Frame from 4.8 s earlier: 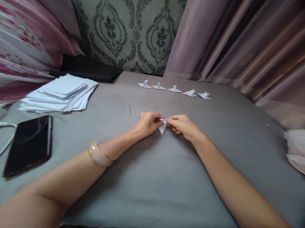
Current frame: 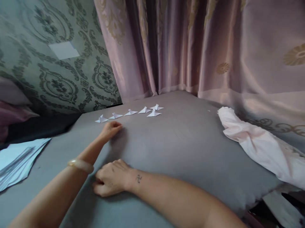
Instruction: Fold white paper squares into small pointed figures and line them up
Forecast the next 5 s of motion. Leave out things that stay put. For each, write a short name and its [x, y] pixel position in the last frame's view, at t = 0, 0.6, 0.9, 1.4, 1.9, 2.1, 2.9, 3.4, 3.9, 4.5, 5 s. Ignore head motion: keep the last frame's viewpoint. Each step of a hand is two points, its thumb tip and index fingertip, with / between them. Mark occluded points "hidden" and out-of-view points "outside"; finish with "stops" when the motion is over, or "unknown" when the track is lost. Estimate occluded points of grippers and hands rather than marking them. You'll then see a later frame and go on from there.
right hand: [93, 188]/[101, 187] [135, 133]/[138, 137] [152, 115]/[156, 114] [153, 115]/[154, 114] [153, 115]/[154, 115] [153, 116]/[155, 116] [155, 117]/[156, 116] [155, 115]/[156, 115] [152, 123]/[152, 121] [111, 161]/[110, 163] [110, 161]/[112, 162]

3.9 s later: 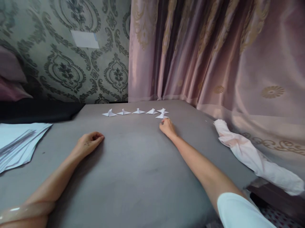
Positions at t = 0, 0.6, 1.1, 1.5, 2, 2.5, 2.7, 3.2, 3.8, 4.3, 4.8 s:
white paper square: hidden hidden hidden [2, 134] outside outside [30, 90] [125, 138] [123, 143] [121, 140] [126, 145]
left hand: [103, 137]/[103, 138] [92, 148]/[97, 146] [4, 136]/outside [14, 143]/outside [7, 140]/outside outside [2, 90]/[11, 91] [115, 137]/[116, 138] [114, 141]/[114, 141] [116, 143]/[117, 141] [118, 143]/[117, 147]
right hand: [161, 124]/[161, 122] [128, 153]/[126, 154] [127, 152]/[127, 154] [128, 152]/[127, 154] [128, 152]/[127, 154] [128, 152]/[126, 154] [128, 153]/[126, 154] [138, 134]/[138, 135] [136, 139]/[137, 134] [138, 145]/[137, 131] [136, 149]/[135, 149]

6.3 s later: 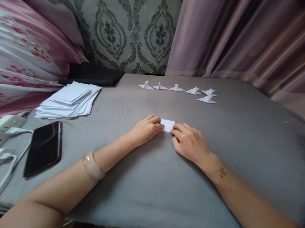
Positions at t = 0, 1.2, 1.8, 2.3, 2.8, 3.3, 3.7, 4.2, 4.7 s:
left hand: [163, 130]/[164, 130] [162, 117]/[162, 120] [158, 132]/[162, 130] [164, 126]/[160, 130] [162, 126]/[162, 125] [161, 131]/[165, 127] [163, 130]/[164, 123] [164, 130]/[163, 130] [164, 133]/[165, 128]
right hand: [177, 136]/[171, 135] [177, 126]/[172, 117] [171, 130]/[169, 131] [171, 126]/[175, 132] [171, 126]/[175, 130] [172, 127]/[169, 123] [173, 127]/[170, 122] [174, 127]/[169, 120] [175, 133]/[170, 127]

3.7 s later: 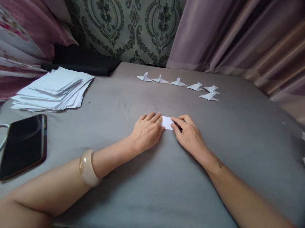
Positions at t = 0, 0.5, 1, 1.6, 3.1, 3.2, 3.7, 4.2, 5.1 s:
left hand: [163, 128]/[164, 120] [164, 128]/[163, 128] [165, 131]/[166, 126] [166, 128]/[163, 127] [162, 124]/[159, 126] [162, 124]/[159, 126] [162, 124]/[159, 125] [159, 123]/[159, 122] [162, 124]/[158, 122]
right hand: [174, 125]/[170, 119] [175, 126]/[170, 118] [176, 132]/[171, 124] [173, 129]/[170, 128] [171, 125]/[172, 129] [171, 125]/[172, 129] [172, 125]/[174, 129] [175, 126]/[174, 127] [165, 124]/[169, 126]

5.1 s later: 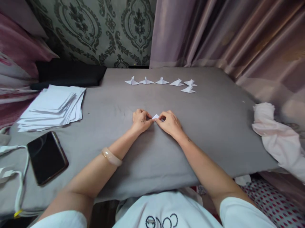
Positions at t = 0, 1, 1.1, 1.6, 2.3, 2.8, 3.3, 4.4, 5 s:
white paper square: [156, 117] [158, 118] [157, 118] [162, 109] [157, 111] [160, 114] [159, 115] [160, 113] [158, 113]
left hand: [153, 119]/[151, 119] [150, 120]/[151, 117] [152, 121]/[152, 116] [158, 112]/[158, 112] [154, 114]/[154, 109] [155, 116]/[157, 112] [155, 115]/[156, 111] [160, 111]/[163, 110] [155, 108]/[157, 109]
right hand: [156, 119]/[159, 120] [166, 122]/[162, 117] [166, 121]/[162, 117] [166, 110]/[165, 109] [162, 112]/[163, 107] [163, 109]/[162, 111] [164, 110]/[161, 111] [164, 110]/[163, 110] [164, 112]/[165, 106]

